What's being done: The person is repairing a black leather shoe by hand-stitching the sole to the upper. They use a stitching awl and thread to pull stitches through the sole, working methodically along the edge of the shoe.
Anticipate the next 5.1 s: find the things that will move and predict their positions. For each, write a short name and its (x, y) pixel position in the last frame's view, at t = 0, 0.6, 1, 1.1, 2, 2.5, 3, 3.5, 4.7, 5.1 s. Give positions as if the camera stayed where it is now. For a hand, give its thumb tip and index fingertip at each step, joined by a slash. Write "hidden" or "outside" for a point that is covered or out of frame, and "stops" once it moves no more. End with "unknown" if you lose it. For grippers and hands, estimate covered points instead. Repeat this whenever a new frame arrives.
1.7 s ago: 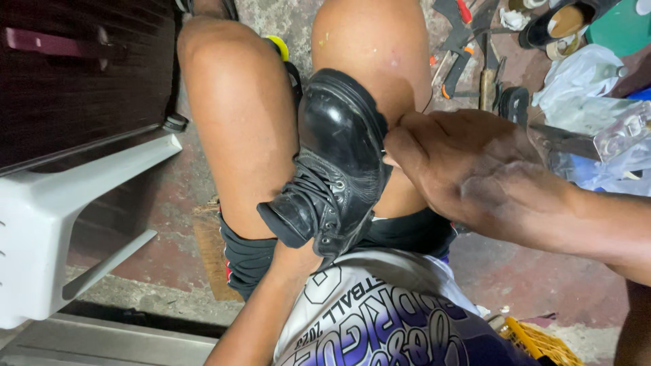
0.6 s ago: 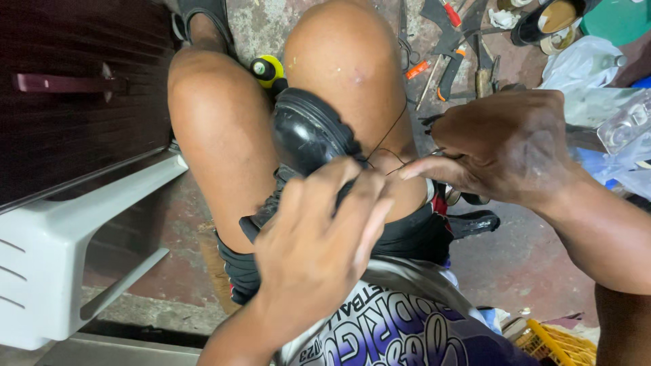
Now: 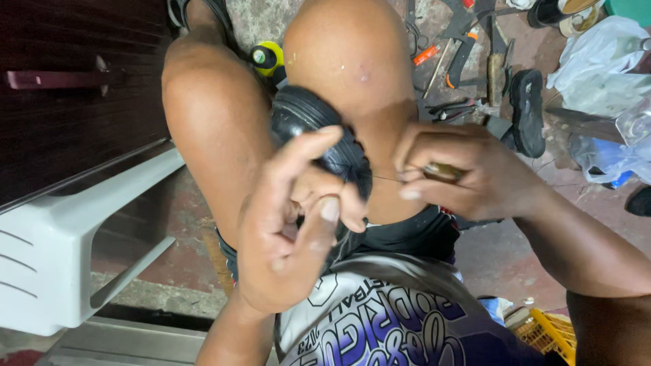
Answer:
black leather lace-up shoe: (317, 147) (308, 160) (297, 169) (304, 170) (341, 169) (334, 176) (308, 196) (314, 187) (315, 196) (300, 208)
wooden-handled stitching awl: (437, 172) (418, 177) (408, 180) (404, 181) (411, 146) (406, 153) (377, 162) (383, 158) (436, 169) (324, 189)
black stitching thread: (382, 178) (390, 143) (384, 150) (384, 201) (292, 228) (282, 240) (274, 239) hidden (386, 161) (391, 115)
left hand: (342, 198)/(333, 138) (384, 208)/(339, 129) (384, 202)/(323, 120) (385, 209)/(332, 130) (294, 253)/(280, 255) (238, 260)/(248, 261) (240, 276)/(238, 303) (271, 270)/(268, 250) (289, 266)/(290, 240) (294, 253)/(292, 234)
right hand: (401, 198)/(414, 182) (505, 48)/(514, 44) (500, 117)/(496, 98) (428, 164)/(421, 142) (361, 162)/(387, 109) (355, 170)/(379, 114) (334, 194)/(340, 126) (339, 184)/(353, 122) (400, 175)/(405, 175) (293, 183)/(313, 182)

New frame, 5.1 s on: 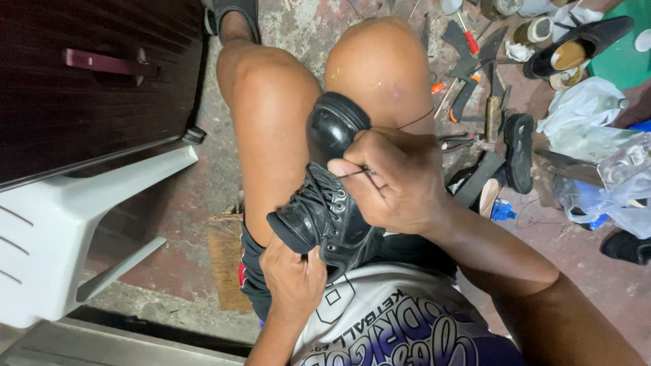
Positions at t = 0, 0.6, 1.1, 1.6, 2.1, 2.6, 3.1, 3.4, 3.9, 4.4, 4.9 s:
black leather lace-up shoe: (333, 193) (336, 182) (354, 181) (356, 178) (352, 179) (351, 179) (349, 178) (348, 189) (371, 175) stops
wooden-handled stitching awl: (368, 172) (398, 131) (506, 111) (448, 163) (403, 144) (387, 143) (381, 141) (406, 146) (451, 153) (461, 152) (473, 149)
black stitching thread: (415, 122) (304, 175) (215, 218) (418, 122) (418, 122) hidden hidden hidden (254, 206) (279, 249) (318, 261)
left hand: (315, 240)/(316, 221) (312, 238)/(314, 225) (183, 206)/(161, 210) (364, 88)/(366, 70) (368, 83)/(366, 83) (361, 87)/(357, 82) (370, 72)/(362, 68) (369, 78)/(361, 77) (296, 249)/(276, 216) (247, 264)/(231, 258) (302, 261)/(297, 261)
right hand: (339, 164)/(360, 164) (364, 116)/(382, 135) (500, 87)/(480, 92) (426, 158)/(408, 139) (439, 163)/(411, 140) (432, 149)/(405, 139) (421, 151)/(398, 139) (404, 155)/(394, 146) (425, 151)/(428, 142) (436, 152)/(443, 148) (451, 153)/(456, 148)

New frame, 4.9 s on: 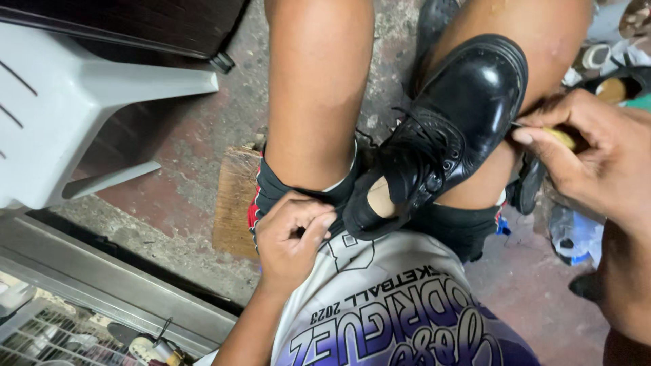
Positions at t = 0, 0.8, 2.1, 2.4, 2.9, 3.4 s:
black leather lace-up shoe: (444, 137) (427, 139) (403, 152) (409, 138) (407, 140) (457, 118)
wooden-handled stitching awl: (551, 135) (502, 154) (491, 154) (493, 145) (472, 150) (539, 153)
black stitching thread: (336, 226) hidden hidden hidden hidden (463, 144)
left hand: (330, 216)/(326, 215) (371, 194)/(379, 174) (367, 190)/(382, 175) (370, 184)/(382, 169) (367, 180)/(377, 167) (331, 184)/(341, 177)
right hand: (524, 136)/(531, 132) (509, 171)/(502, 160) (503, 169)/(514, 167) (506, 158)/(507, 155) (483, 161)/(496, 152) (524, 152)/(562, 165)

